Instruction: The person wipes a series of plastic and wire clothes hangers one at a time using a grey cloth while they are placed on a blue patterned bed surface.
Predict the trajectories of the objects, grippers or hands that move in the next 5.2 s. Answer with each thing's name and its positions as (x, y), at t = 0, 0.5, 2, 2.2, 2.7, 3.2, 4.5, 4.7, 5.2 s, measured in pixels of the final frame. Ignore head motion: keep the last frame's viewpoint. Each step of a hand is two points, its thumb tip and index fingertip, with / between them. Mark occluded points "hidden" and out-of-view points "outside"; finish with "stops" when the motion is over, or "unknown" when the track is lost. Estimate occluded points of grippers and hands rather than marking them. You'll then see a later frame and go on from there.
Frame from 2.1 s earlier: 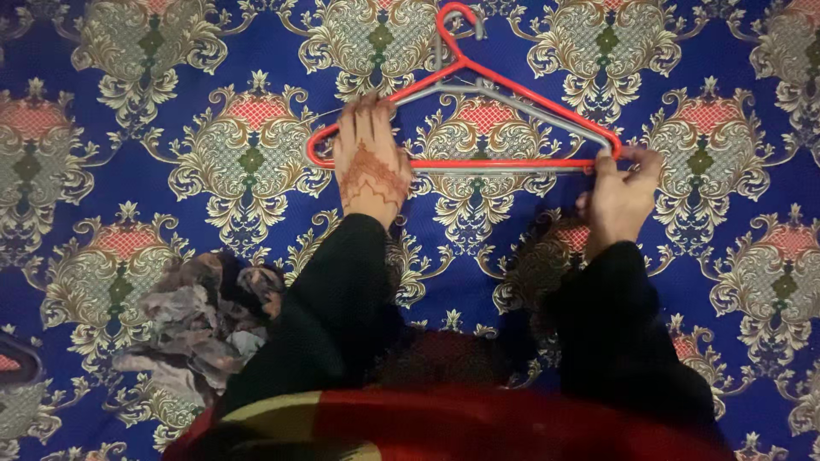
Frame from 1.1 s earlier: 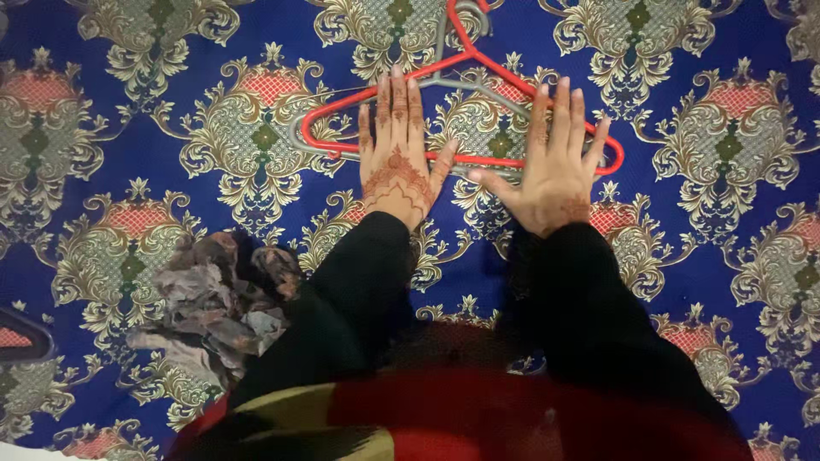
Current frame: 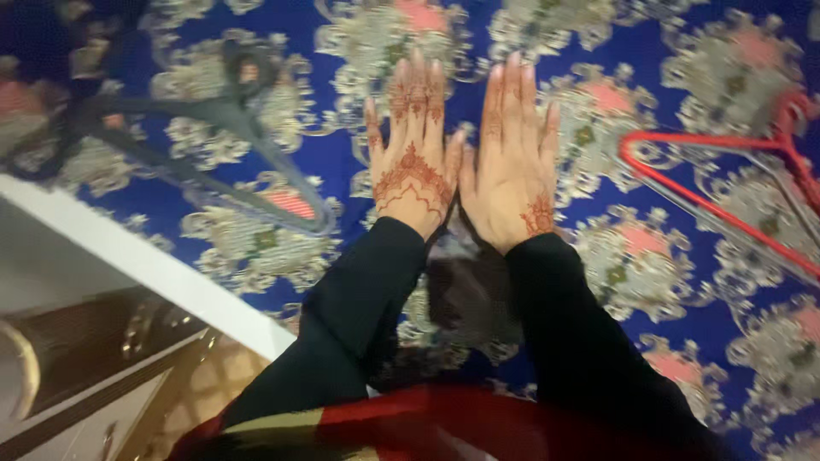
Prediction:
dark grey plastic hanger: (205, 141) (205, 141) (521, 162) (520, 181) (516, 207) (526, 200) (509, 201) (518, 195) (505, 196)
crumpled grey cloth: (468, 288) (468, 288) (530, 264) (574, 276) (536, 151) (461, 188) (504, 180) (453, 216) (566, 164)
left hand: (458, 132)/(431, 66) (292, 180)/(249, 135) (485, 213)/(499, 186) (482, 226)/(487, 214) (469, 252)/(433, 188) (464, 256)/(426, 206) (464, 253)/(423, 190) (449, 261)/(420, 206) (459, 250)/(418, 188)
right hand: (463, 142)/(500, 73) (311, 214)/(299, 165) (490, 293)/(505, 246) (562, 264)/(564, 248) (541, 180)/(576, 139) (487, 219)/(476, 185) (502, 214)/(503, 180) (442, 251)/(442, 217) (592, 176)/(586, 158)

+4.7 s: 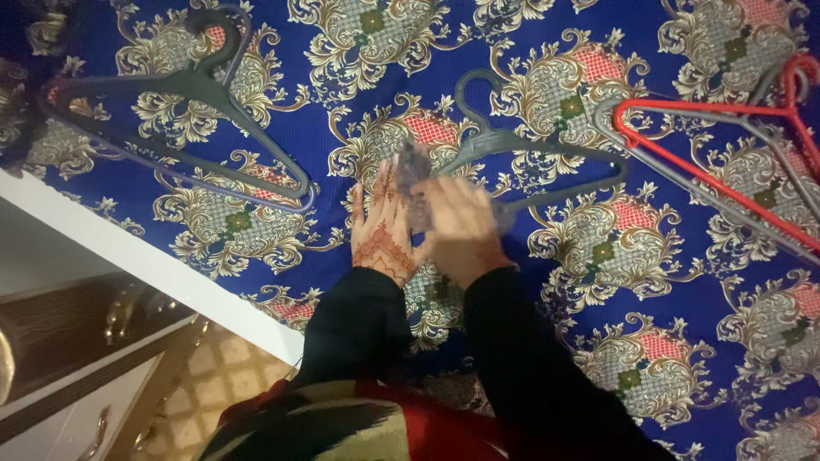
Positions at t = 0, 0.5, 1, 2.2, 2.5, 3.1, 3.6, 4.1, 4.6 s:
dark grey plastic hanger: (502, 166) (483, 168) (475, 169) (423, 170) (415, 230) (495, 128) (515, 185) (515, 195) (481, 199)
crumpled grey cloth: (429, 190) (554, 131) (484, 124) (432, 193) (488, 215) (669, 193) (649, 172) (487, 143) (503, 140)
left hand: (434, 238)/(403, 180) (443, 225)/(399, 161) (440, 230)/(395, 166) (412, 232)/(376, 177) (529, 268)/(450, 185) (489, 186)/(507, 148) (511, 219)/(504, 196) (460, 251)/(421, 175) (454, 250)/(413, 177)
right hand: (425, 227)/(424, 191) (583, 146)/(577, 126) (440, 140)/(423, 107) (426, 202)/(422, 173) (491, 190)/(467, 170) (749, 170)/(752, 168) (748, 142)/(736, 115) (471, 188)/(483, 170) (541, 172)/(536, 159)

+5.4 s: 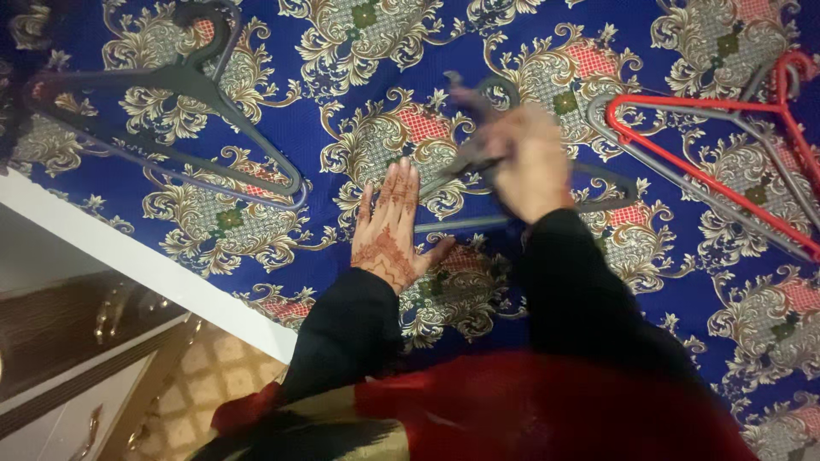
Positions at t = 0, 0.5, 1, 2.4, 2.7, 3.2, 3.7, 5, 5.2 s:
dark grey plastic hanger: (502, 186) (522, 180) (502, 180) (486, 179) stops
dark grey plastic hanger: (169, 113) (169, 113) (169, 113) (132, 142) (191, 143) (290, 154) (309, 155) (472, 165) (491, 169)
crumpled grey cloth: (487, 134) (458, 139) (575, 209) (433, 108) (433, 108) (433, 108) (457, 98) (599, 127) (403, 132)
left hand: (452, 241)/(410, 167) (448, 237)/(411, 167) (443, 233)/(403, 166) (272, 203)/(252, 157) (279, 203)/(284, 177) (367, 205)/(391, 172) (391, 228)/(410, 179) (455, 220)/(402, 147) (432, 222)/(395, 172)
right hand: (499, 153)/(488, 147) (450, 173)/(430, 148) (549, 212)/(544, 209) (280, 204)/(258, 156) (307, 204)/(307, 182) (450, 178)/(453, 126) (483, 139)/(492, 95) (608, 141)/(672, 71) (434, 179)/(409, 133)

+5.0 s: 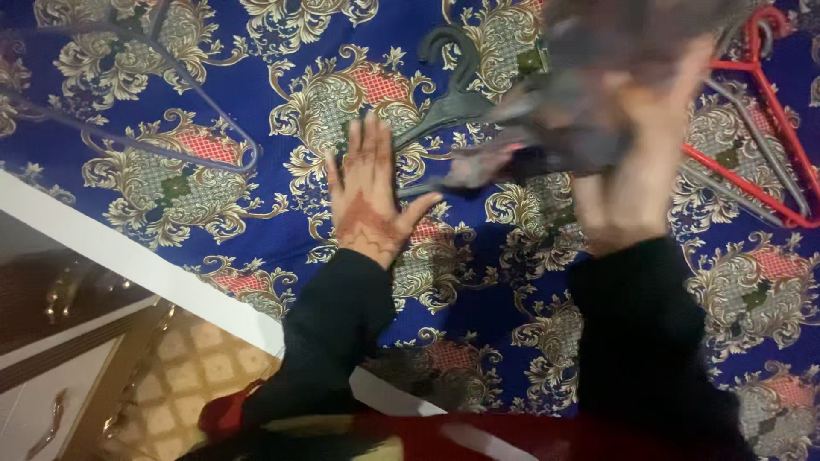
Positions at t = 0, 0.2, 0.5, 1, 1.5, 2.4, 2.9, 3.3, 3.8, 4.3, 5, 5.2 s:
dark grey plastic hanger: (459, 138) (480, 144) (478, 153) (470, 151) (468, 150) (463, 143) (479, 139) (476, 139) (473, 138) (477, 138) (463, 135) (462, 137)
crumpled grey cloth: (589, 90) (386, 105) (434, 135) (503, 55) (444, 71) (512, 119) (443, 175) (449, 173) (483, 172) (496, 170) (609, 146) (526, 155)
left hand: (444, 200)/(386, 124) (420, 204)/(381, 152) (429, 212)/(382, 151) (440, 206)/(384, 138) (439, 203)/(385, 138) (438, 206)/(348, 131) (420, 189)/(360, 129) (424, 190)/(353, 127) (410, 211)/(356, 130) (419, 210)/(358, 131) (427, 202)/(352, 132) (426, 200)/(352, 130)
right hand: (599, 105)/(667, 28) (420, 156)/(392, 106) (465, 169)/(421, 142) (530, 109)/(519, 40) (466, 117)/(448, 69) (532, 165)/(513, 122) (442, 220)/(413, 204) (455, 220)/(425, 198) (474, 224)/(453, 193) (482, 218)/(452, 189) (623, 194)/(607, 157) (550, 182)/(537, 141)

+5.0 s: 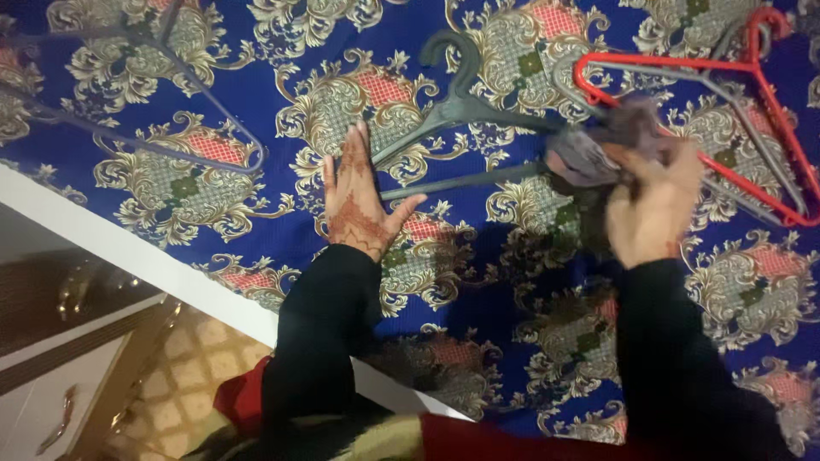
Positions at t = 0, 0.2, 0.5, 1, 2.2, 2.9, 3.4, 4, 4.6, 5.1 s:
dark grey plastic hanger: (464, 138) (464, 138) (464, 138) (464, 138) (464, 138) (464, 138) (464, 138) (475, 130) (559, 135) (703, 76)
dark grey plastic hanger: (464, 134) (462, 137) (447, 143) (459, 133) (458, 130) (471, 120) (438, 104) (472, 123) (566, 129) (718, 70)
crumpled grey cloth: (609, 147) (522, 155) (410, 102) outside (241, 17) (233, 3) outside stops
left hand: (427, 202)/(352, 131) (426, 200)/(352, 129) (423, 203)/(360, 133) (399, 198)/(368, 150) (384, 183)/(363, 163) (396, 191)/(382, 169) (413, 168)/(371, 125) (432, 197)/(435, 171) (491, 193)/(501, 172) (593, 138)/(621, 108)
right hand: (621, 194)/(606, 157) (550, 182)/(538, 142) (477, 136)/(466, 89) (335, 39)/outside (333, 66)/outside (337, 72)/(342, 11) (465, 121)/(476, 48) (493, 182)/(484, 164) (566, 201)/(558, 175) (680, 157)/(682, 138)

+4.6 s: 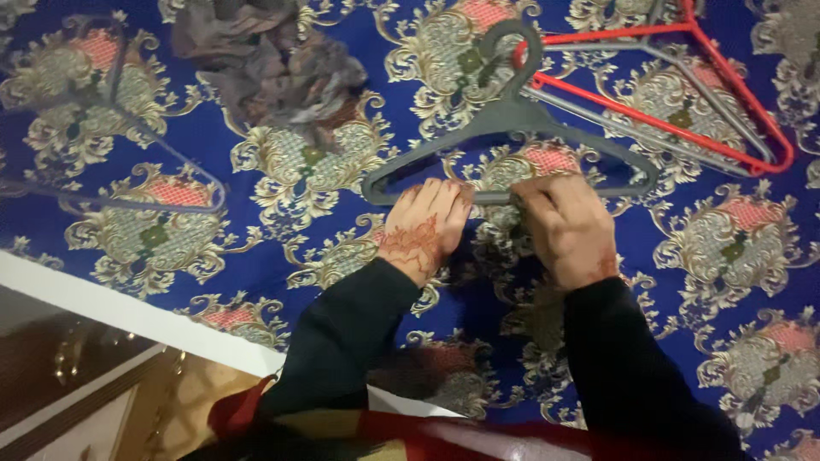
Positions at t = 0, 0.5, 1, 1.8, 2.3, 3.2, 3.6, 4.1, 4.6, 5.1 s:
dark grey plastic hanger: (512, 149) (650, 73) (660, 71) (650, 84) stops
dark grey plastic hanger: (512, 145) (642, 71) (655, 68) (650, 81) stops
thin lavender hanger: (92, 151) (92, 151) (92, 151) (92, 151) (92, 151) (107, 176) (132, 165) (315, 179) (372, 177) (404, 177)
crumpled grey cloth: (272, 64) (272, 64) (272, 64) (272, 64) (272, 64) (272, 64) (315, 89) (467, 112) (545, 127) (457, 128)
left hand: (460, 211)/(466, 190) (545, 146)/(566, 115) (558, 107)/(569, 86) (544, 137)/(566, 63) (472, 158)/(473, 88) (268, 210)/(229, 169) (287, 208)/(283, 171) (465, 218)/(473, 189) (438, 206)/(433, 169) (401, 240)/(338, 150)
right hand: (532, 209)/(518, 187) (631, 153)/(627, 136) (629, 130)/(634, 110) (581, 136)/(635, 65) (476, 156)/(513, 79) (291, 147)/(268, 76) (367, 106)/(359, 83) (544, 126)/(533, 98) (617, 105)/(601, 103) (461, 154)/(473, 104)

